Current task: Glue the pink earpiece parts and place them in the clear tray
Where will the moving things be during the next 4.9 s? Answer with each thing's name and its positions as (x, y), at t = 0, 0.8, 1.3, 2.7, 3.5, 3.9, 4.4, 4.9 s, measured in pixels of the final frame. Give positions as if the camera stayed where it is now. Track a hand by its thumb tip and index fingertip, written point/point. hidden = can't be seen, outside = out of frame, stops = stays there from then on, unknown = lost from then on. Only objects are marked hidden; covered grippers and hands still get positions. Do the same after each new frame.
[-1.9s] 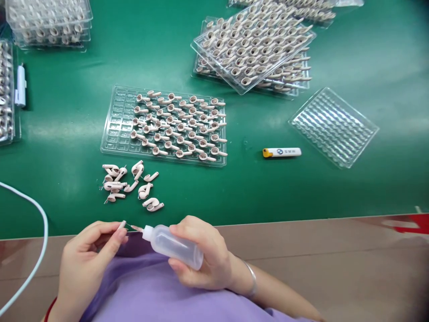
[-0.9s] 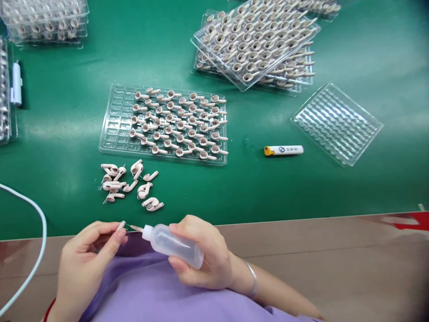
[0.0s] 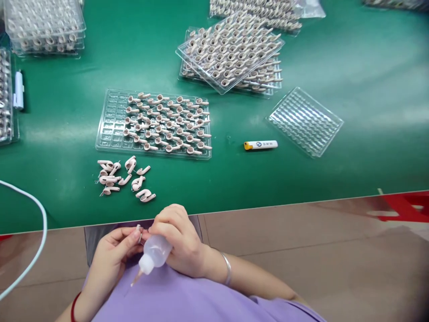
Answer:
translucent glue bottle: (155, 252) (153, 246) (152, 245) (195, 212) (240, 173) (241, 173) (236, 173) (235, 173)
pink earpiece shell: (138, 232) (140, 227) (140, 225) (134, 241) (103, 106) (122, 138) (128, 142) (128, 142)
left hand: (142, 232)/(142, 233) (145, 225)/(145, 231) (147, 224)/(145, 227) (137, 239)/(137, 240) (109, 108)/(106, 105) (125, 142)/(122, 139) (129, 164)/(118, 168) (121, 163)/(129, 164)
right hand: (153, 233)/(150, 235) (154, 228)/(149, 229) (155, 226)/(150, 228) (167, 221)/(182, 203) (216, 174)/(230, 165) (218, 175)/(229, 166) stops

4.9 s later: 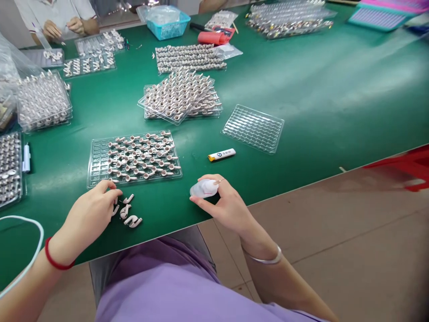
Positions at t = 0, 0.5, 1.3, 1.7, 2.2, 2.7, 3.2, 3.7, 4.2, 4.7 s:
translucent glue bottle: (204, 189) (199, 190) (158, 221) (148, 232) (155, 241) (153, 247) stops
pink earpiece shell: hidden (113, 192) (122, 238) (133, 251) (118, 247) stops
left hand: (112, 199)/(120, 198) (114, 196)/(113, 196) (124, 245)/(126, 234) (133, 255)/(141, 255) (120, 253)/(118, 246) (115, 254)/(116, 242) stops
right hand: (193, 195)/(199, 185) (187, 199)/(190, 186) (149, 244)/(147, 212) (136, 257)/(136, 227) (151, 261)/(152, 228) (152, 261)/(147, 236) (152, 260)/(146, 236) (152, 259)/(145, 236) stops

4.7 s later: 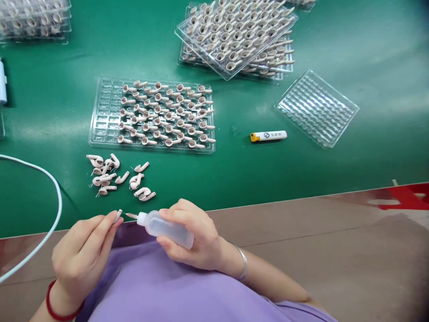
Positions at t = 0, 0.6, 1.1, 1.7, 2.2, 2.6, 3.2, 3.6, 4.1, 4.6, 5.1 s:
translucent glue bottle: (166, 229) (168, 227) (147, 248) (145, 247) (144, 247) (160, 242) (184, 220) (187, 215) (185, 216) (188, 214) (178, 211)
pink earpiece shell: (118, 216) (122, 234) (132, 229) (133, 228) (134, 226) (133, 235) (135, 225) (104, 123) (109, 131) stops
left hand: (113, 224)/(117, 215) (116, 237)/(121, 227) (137, 234)/(138, 236) (139, 228)/(141, 236) (142, 227)/(141, 230) (135, 240)/(136, 241) (131, 227)/(135, 224) (101, 121)/(106, 125) (105, 128)/(110, 133) (144, 169)/(137, 170) (116, 208)/(123, 195)
right hand: (162, 237)/(158, 216) (160, 237)/(163, 203) (152, 232)/(144, 233) (151, 230)/(144, 232) (152, 229)/(144, 233) (154, 236)/(149, 225) (166, 223)/(172, 207) (168, 220)/(176, 204) (167, 220)/(174, 205) (169, 220)/(175, 202) (168, 228)/(170, 188)

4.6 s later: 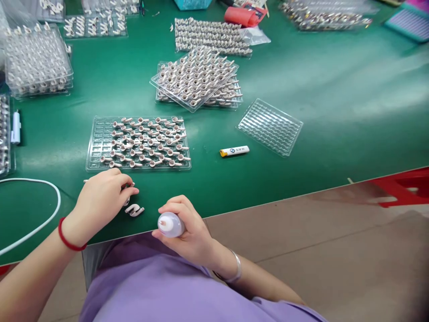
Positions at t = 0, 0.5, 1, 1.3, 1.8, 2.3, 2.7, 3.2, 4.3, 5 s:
translucent glue bottle: (170, 224) (162, 222) (152, 237) (154, 243) (153, 243) (153, 242) (144, 258) (140, 260) (138, 258) (165, 186)
pink earpiece shell: hidden (115, 217) (113, 231) (113, 231) (114, 230) (114, 230) (126, 250) (128, 243) (127, 242) (104, 197)
left hand: (135, 189)/(130, 190) (111, 223)/(117, 212) (110, 237)/(113, 229) (110, 237)/(113, 229) (111, 237)/(112, 229) (110, 237)/(113, 229) (128, 251)/(134, 249) (131, 244)/(140, 248) (130, 245)/(137, 246) (106, 201)/(109, 195)
right hand: (156, 231)/(159, 215) (156, 239)/(154, 203) (149, 251)/(146, 226) (150, 253)/(144, 230) (150, 253)/(143, 231) (151, 253)/(145, 231) (147, 251)/(135, 233) (144, 245)/(136, 245) (142, 245)/(135, 245) (161, 188)/(159, 178)

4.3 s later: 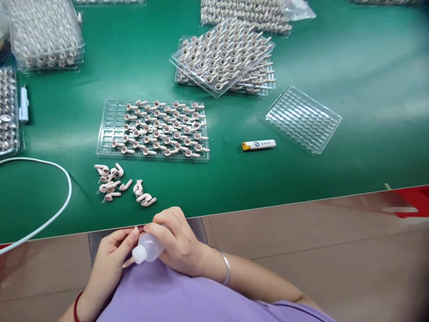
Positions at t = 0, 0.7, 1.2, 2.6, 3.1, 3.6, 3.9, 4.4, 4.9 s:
translucent glue bottle: (148, 248) (180, 175) (186, 178) (188, 192) (186, 190) (186, 189) (181, 204) (168, 232) (166, 232)
pink earpiece shell: (137, 230) (116, 183) (117, 138) stops
pink earpiece shell: hidden hidden hidden (138, 174) (136, 170) (135, 173) (130, 203) (123, 220) (124, 219)
left hand: (139, 233)/(145, 235) (117, 186)/(120, 180) (113, 137)/(118, 140) (138, 177)/(135, 174) (134, 173)/(132, 171) (133, 177)/(136, 168) (125, 212)/(130, 202) (119, 225)/(122, 214) (119, 226)/(124, 216)
right hand: (152, 235)/(145, 234) (175, 177)/(174, 166) (180, 180)/(181, 171) (174, 195)/(179, 187) (174, 194)/(178, 186) (173, 194)/(177, 185) (169, 218)/(178, 188) (160, 240)/(158, 219) (161, 241)/(156, 217)

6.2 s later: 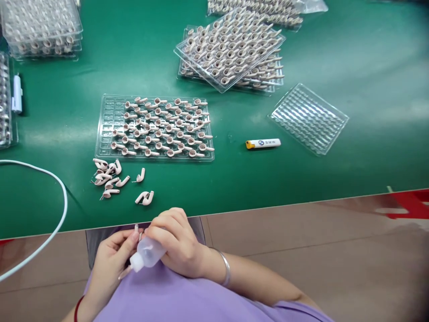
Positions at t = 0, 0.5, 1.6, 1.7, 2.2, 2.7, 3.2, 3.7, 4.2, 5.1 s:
translucent glue bottle: (149, 252) (149, 253) (196, 211) (197, 209) (203, 194) (204, 195) (200, 194) (169, 227) (169, 234) (173, 228)
pink earpiece shell: (137, 231) (138, 229) (133, 232) (134, 227) (112, 117) (119, 122) stops
pink earpiece shell: (141, 176) (141, 176) (141, 176) (141, 176) (141, 176) (141, 176) (141, 173) (123, 217) (124, 217) (123, 223)
left hand: (138, 234)/(143, 233) (139, 230)/(144, 234) (130, 238)/(133, 234) (130, 233)/(135, 228) (107, 116)/(114, 118) (120, 125)/(121, 125) (140, 177)/(132, 181) (119, 222)/(123, 213) (117, 224)/(122, 214) (116, 231)/(122, 219)
right hand: (153, 236)/(146, 237) (154, 235)/(147, 236) (176, 215)/(186, 205) (177, 215)/(188, 203) (180, 202)/(190, 189) (182, 202)/(193, 189) (180, 203)/(191, 188) (161, 244)/(162, 216) (161, 244)/(158, 219) (168, 243)/(167, 212)

